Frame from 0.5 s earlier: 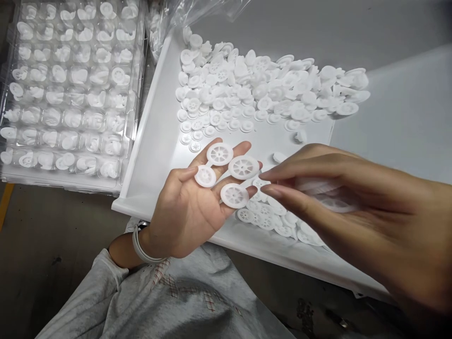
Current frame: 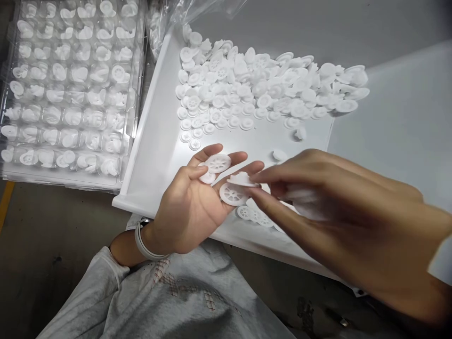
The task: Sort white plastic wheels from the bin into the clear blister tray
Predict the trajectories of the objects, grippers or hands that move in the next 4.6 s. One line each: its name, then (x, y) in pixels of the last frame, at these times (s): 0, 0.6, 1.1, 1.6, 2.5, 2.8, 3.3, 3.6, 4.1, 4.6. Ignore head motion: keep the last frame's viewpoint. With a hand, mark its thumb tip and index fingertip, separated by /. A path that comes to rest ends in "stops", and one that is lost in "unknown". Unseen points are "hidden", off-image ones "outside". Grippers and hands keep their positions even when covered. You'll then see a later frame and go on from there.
handful of white spoked plastic wheels: (225, 179) (214, 182) (211, 183) (231, 193) (213, 185) (208, 186) (202, 189) (199, 188) (219, 191) (226, 190)
handful of small white plastic parts: (305, 201) (290, 204) (278, 207) (299, 195) (288, 215) (269, 224) hidden hidden hidden (272, 190)
left hand: (210, 162)/(220, 150) (209, 163)/(214, 151) (193, 153)/(202, 155) (221, 162)/(258, 147) (200, 154)/(214, 157) (197, 154)/(214, 159) (196, 155)/(208, 166) (196, 156)/(204, 161) (205, 156)/(228, 162) (215, 154)/(242, 157)
right hand: (248, 187)/(252, 186) (253, 218)/(233, 220) (228, 202)/(236, 194) (244, 186)/(235, 170) (236, 208)/(236, 192) (226, 208)/(224, 197) (221, 226)/(208, 214) (222, 228)/(199, 219) (245, 189)/(228, 176) (238, 175)/(234, 164)

